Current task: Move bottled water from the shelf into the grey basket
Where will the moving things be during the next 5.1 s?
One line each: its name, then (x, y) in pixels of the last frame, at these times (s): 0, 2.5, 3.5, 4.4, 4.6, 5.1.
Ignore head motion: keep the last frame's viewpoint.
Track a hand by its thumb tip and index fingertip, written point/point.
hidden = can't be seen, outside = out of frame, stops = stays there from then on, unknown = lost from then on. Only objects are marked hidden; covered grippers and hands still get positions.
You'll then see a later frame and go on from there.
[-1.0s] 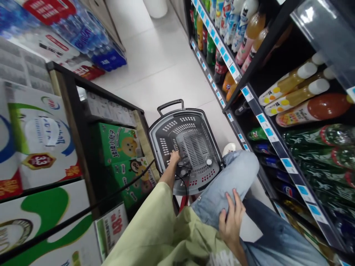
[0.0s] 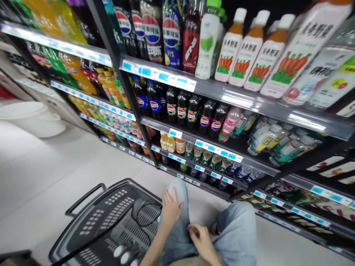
yellow-label water bottle: (260, 135) (221, 218) (219, 221) (220, 220) (226, 222) (226, 225)
left hand: (180, 200)/(173, 189) (217, 256)/(222, 263) (226, 265)/(214, 238) (203, 233)/(222, 256) (214, 236)/(220, 244) (214, 235)/outside

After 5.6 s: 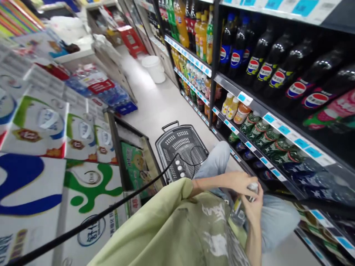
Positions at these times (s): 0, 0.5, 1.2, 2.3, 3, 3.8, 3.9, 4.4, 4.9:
yellow-label water bottle: (244, 201) (230, 173) (192, 141) (200, 161) (200, 156) hidden hidden hidden hidden
left hand: (260, 199)/(255, 187) (238, 165)/(233, 161) (193, 136)/(192, 135) (204, 157)/(202, 157) (204, 151)/(203, 152) (218, 153)/(221, 143) (218, 153)/(221, 143) (217, 152)/(220, 143) (216, 153)/(223, 149)
right hand: (240, 191)/(256, 182) (235, 182)/(243, 174) (238, 188)/(240, 187) (236, 191)/(236, 194) (236, 189)/(236, 191) (276, 184)/(274, 181) (294, 182)/(292, 179) outside (351, 139)/outside

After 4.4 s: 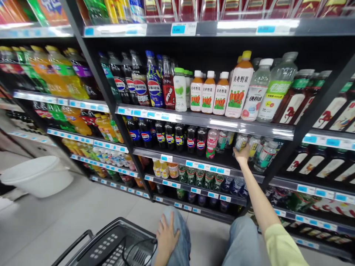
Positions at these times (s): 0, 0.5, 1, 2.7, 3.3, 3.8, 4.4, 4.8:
yellow-label water bottle: (241, 143) (236, 153) (212, 213) (196, 242) (199, 245) (200, 245) (197, 251) (155, 216)
left hand: (173, 228)/(172, 213) (174, 231)/(179, 217) (185, 228)/(188, 227) (186, 226)/(188, 226) (186, 226)/(189, 226) (187, 223)/(189, 226) (185, 221)/(186, 226) (144, 207)/(144, 209)
right hand: (234, 147)/(244, 143) (227, 157)/(235, 154) (205, 230)/(210, 219) (213, 245)/(209, 260) (209, 258)/(209, 254) (206, 258)/(209, 249) (211, 248)/(209, 265) (205, 254)/(205, 265)

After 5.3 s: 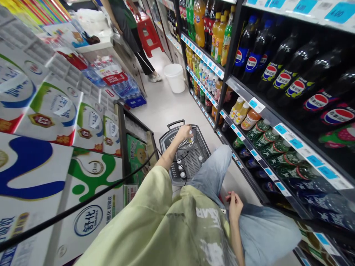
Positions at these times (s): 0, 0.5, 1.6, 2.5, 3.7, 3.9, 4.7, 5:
yellow-label water bottle: (190, 137) (195, 149) (199, 148) hidden hidden hidden (196, 151) (196, 151)
green-label water bottle: hidden hidden hidden outside outside outside (235, 192) (234, 192)
left hand: (192, 135)/(191, 131) (196, 150)/(195, 147) (202, 148)/(201, 145) (222, 160)/(227, 156) unknown
right hand: (233, 191)/(228, 195) (228, 190)/(224, 198) (227, 187)/(223, 194) (322, 204)/(341, 207) outside (352, 210)/outside (230, 189)/(234, 187) (228, 190)/(232, 184)

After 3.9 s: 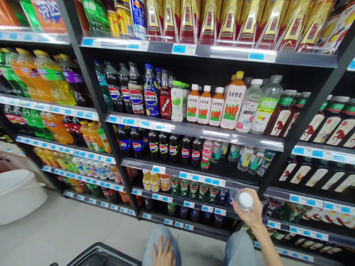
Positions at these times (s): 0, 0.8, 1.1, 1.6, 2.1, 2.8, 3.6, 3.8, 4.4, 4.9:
green-label water bottle: (245, 201) outside outside outside outside outside outside outside (132, 253) outside
left hand: (171, 257)/(174, 245) outside outside/(199, 260) (172, 252)/(172, 252) (172, 252)/(173, 258) (173, 254)/(174, 257) (174, 251)/(177, 256) (174, 250)/(177, 255) (123, 241)/(119, 245) outside
right hand: (234, 198)/(240, 192) outside outside outside (203, 265)/outside outside/(205, 265) outside/(209, 264) outside outside outside

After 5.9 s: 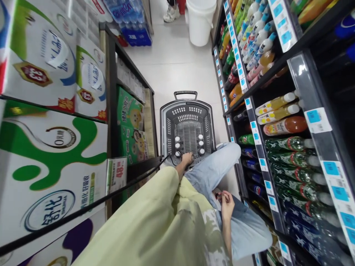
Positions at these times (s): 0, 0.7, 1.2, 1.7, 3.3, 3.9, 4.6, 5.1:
yellow-label water bottle: hidden hidden hidden hidden outside (345, 263) (242, 201) (242, 202)
left hand: (194, 158)/(191, 156) (194, 158)/(191, 156) (198, 150)/(198, 149) (225, 166)/(234, 158) (227, 158)/(235, 155) (229, 160)/(235, 156) (224, 198)/(232, 185) (228, 199)/(233, 187)
right hand: (223, 191)/(223, 192) (222, 191)/(222, 192) (223, 191)/(222, 190) (229, 189)/(226, 187) outside (341, 258)/outside (259, 211)/(247, 203) (265, 218)/(254, 211)

